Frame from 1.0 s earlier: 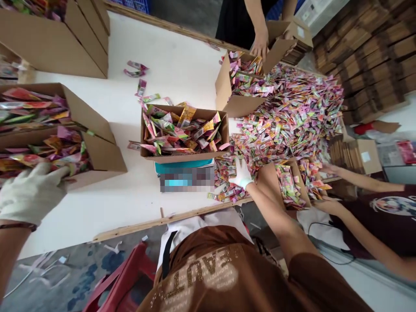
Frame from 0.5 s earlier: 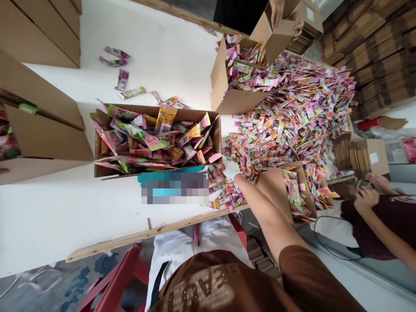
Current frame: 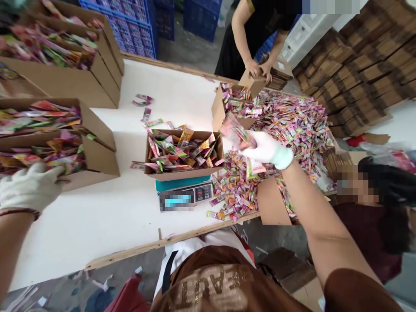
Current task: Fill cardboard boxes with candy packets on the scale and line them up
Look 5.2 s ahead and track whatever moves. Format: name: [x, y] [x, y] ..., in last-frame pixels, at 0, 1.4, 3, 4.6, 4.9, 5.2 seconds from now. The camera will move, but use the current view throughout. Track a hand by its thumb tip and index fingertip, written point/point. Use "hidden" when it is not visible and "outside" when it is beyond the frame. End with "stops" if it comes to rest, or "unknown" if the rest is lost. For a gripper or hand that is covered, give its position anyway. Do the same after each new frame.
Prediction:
open cardboard box of candy: [57, 161] [28, 164] stops
open cardboard box of candy: [184, 153] [184, 153] [184, 153] hidden hidden [26, 166]
open cardboard box of candy: [280, 201] [280, 201] [280, 201] [184, 156] [182, 153] [183, 152]
left hand: [75, 180]/[72, 166] [132, 209]/[127, 203] [131, 143]/[133, 139] unknown
right hand: [235, 151]/[232, 146] [225, 197]/[224, 189] unknown

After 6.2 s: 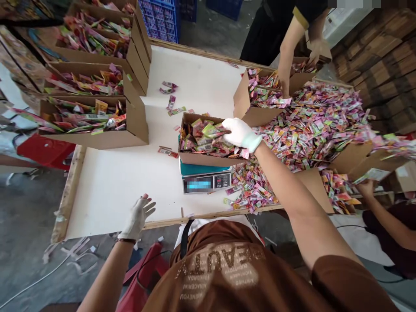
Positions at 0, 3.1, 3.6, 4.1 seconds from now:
open cardboard box of candy: [211, 140] hidden [101, 174] [101, 174]
open cardboard box of candy: [328, 191] [214, 141] [208, 142] [208, 142]
right hand: [218, 138]/[217, 135] [223, 161]/[219, 154] [225, 148]/[214, 127] [233, 126]/[222, 125]

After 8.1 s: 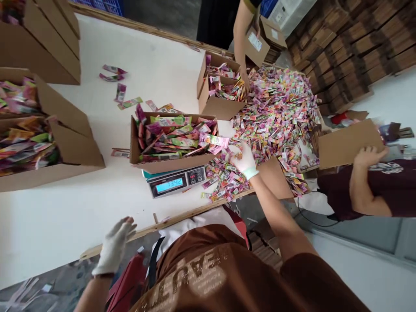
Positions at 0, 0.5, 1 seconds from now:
left hand: [134, 221]/[130, 219] [164, 221]/[158, 219] [141, 172]/[126, 148]

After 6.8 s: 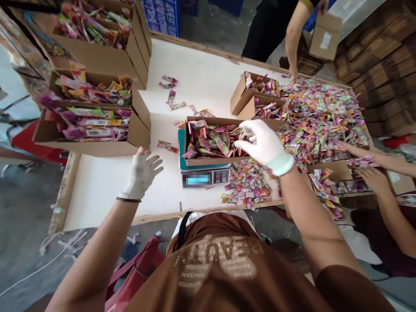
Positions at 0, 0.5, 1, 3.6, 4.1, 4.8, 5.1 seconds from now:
open cardboard box of candy: [216, 141] [215, 141] [215, 141] hidden hidden [91, 142] [91, 142]
open cardboard box of candy: [315, 194] [315, 194] [315, 194] [235, 138] [213, 145] stops
left hand: [142, 150]/[153, 153] [194, 139]/[187, 114] [208, 144]/[196, 118] unknown
right hand: [234, 143]/[236, 128] [222, 149]/[223, 130] [220, 139]/[221, 140] [243, 158]/[243, 156] [229, 164]/[225, 153] [212, 146]/[204, 134] [222, 129]/[213, 120]

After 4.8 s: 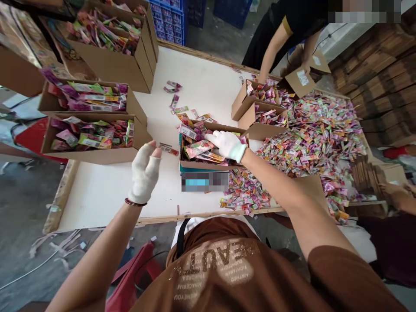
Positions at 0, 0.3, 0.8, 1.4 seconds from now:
handful of candy packets: hidden [211, 130] [288, 169] [277, 140]
left hand: [160, 149]/[158, 145] [202, 142]/[201, 120] [158, 150]/[161, 139] [184, 140]/[189, 131]
right hand: [213, 148]/[206, 136] [223, 132]/[215, 123] [296, 163]/[295, 156] [280, 150]/[285, 136]

